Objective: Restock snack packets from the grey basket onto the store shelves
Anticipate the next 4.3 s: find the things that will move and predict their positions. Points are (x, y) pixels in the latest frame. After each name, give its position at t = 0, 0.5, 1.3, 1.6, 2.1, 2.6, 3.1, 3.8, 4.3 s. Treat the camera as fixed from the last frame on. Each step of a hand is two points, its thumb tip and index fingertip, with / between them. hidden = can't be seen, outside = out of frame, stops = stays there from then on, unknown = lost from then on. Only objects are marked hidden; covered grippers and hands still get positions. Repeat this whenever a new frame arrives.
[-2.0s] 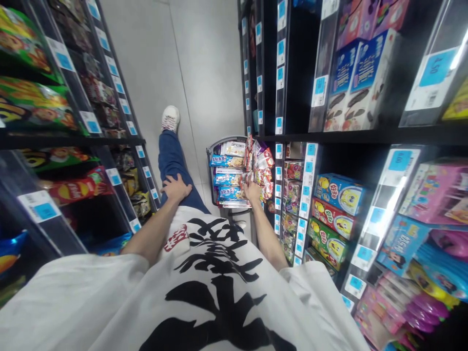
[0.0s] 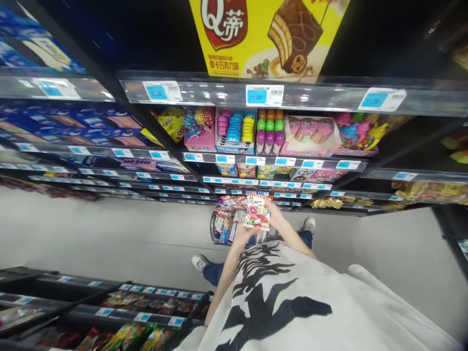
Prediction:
red and white fruit gummy packet: (257, 212) (258, 209) (254, 211) (251, 212) (260, 208) (261, 208) (259, 210) (264, 212) (273, 221)
left hand: (262, 229)/(258, 223) (261, 226)/(258, 219) (257, 222)/(254, 206) (253, 219)/(253, 209) (261, 221)/(268, 228) (262, 219)/(269, 227) (260, 220)/(267, 227) (264, 229)/(267, 222) (267, 230)/(267, 231)
right hand: (263, 197)/(257, 200) (264, 193)/(259, 197) (261, 193)/(253, 198) (259, 200)/(256, 199) (266, 194)/(265, 194) (268, 194)/(267, 193) (265, 197)/(264, 196) (269, 194)/(267, 196) (274, 196)/(269, 201)

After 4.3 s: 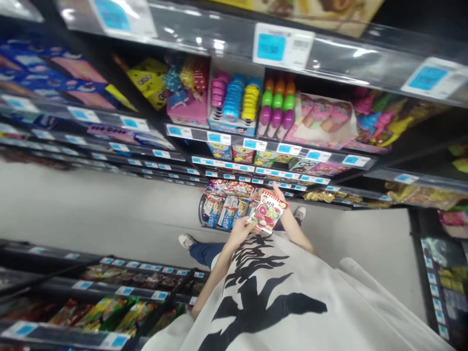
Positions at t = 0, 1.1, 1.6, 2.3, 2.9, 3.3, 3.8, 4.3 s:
red and white fruit gummy packet: hidden hidden hidden hidden hidden (217, 186) (212, 188) (189, 221)
left hand: (259, 220)/(258, 220) (200, 242)/(189, 245) (197, 242)/(186, 248) (200, 242)/(190, 247) (201, 242)/(191, 246) (200, 243)/(190, 248) (181, 246)/(171, 249) (178, 246)/(182, 242)

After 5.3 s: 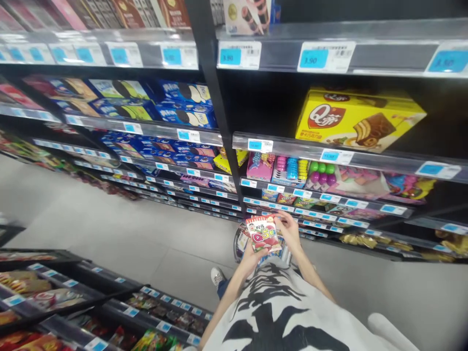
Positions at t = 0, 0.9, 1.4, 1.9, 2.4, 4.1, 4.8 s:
red and white fruit gummy packet: (263, 233) (275, 236) (274, 240) (267, 241) (267, 244) (273, 244) (258, 230)
left hand: (269, 249)/(264, 235) (274, 253)/(260, 227) (275, 257)/(261, 232) (257, 252)/(262, 236) (270, 251)/(268, 237) (274, 270)/(287, 262) (251, 240)/(250, 231)
right hand: (275, 219)/(275, 216) (284, 222)/(281, 227) (286, 226)/(282, 231) (276, 228)/(268, 228) (285, 236)/(281, 234) (280, 232)/(268, 237) (284, 231)/(276, 228)

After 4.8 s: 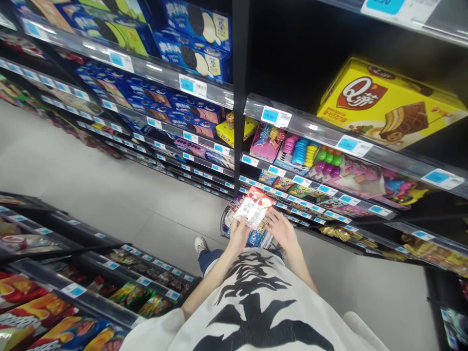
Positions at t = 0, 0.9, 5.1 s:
red and white fruit gummy packet: (253, 208) (237, 226) hidden
left hand: (245, 216)/(244, 207) (233, 237)/(235, 233) (205, 275)/(205, 274)
right hand: (278, 213)/(270, 209) (238, 225)/(239, 222) unknown

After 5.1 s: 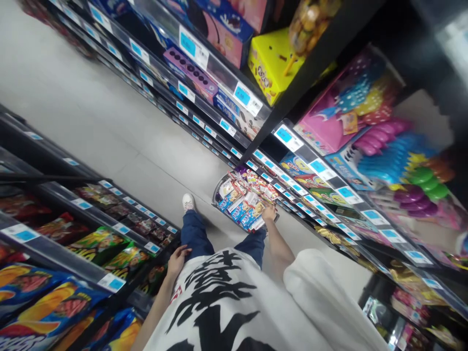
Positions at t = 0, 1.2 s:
left hand: (187, 250)/(188, 247) (246, 251)/(244, 223)

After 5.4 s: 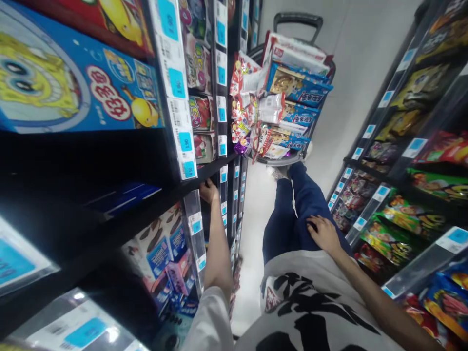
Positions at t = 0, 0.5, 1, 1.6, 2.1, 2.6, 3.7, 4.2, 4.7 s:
red and white fruit gummy packet: (260, 142) (260, 142) (260, 142) (260, 141) (313, 198) (277, 232) (284, 233) (291, 272) (283, 291)
right hand: (309, 225)/(307, 222) (282, 191)/(278, 188) (285, 139)/(286, 143) (266, 127)/(273, 132) (340, 208)/(332, 198) unknown

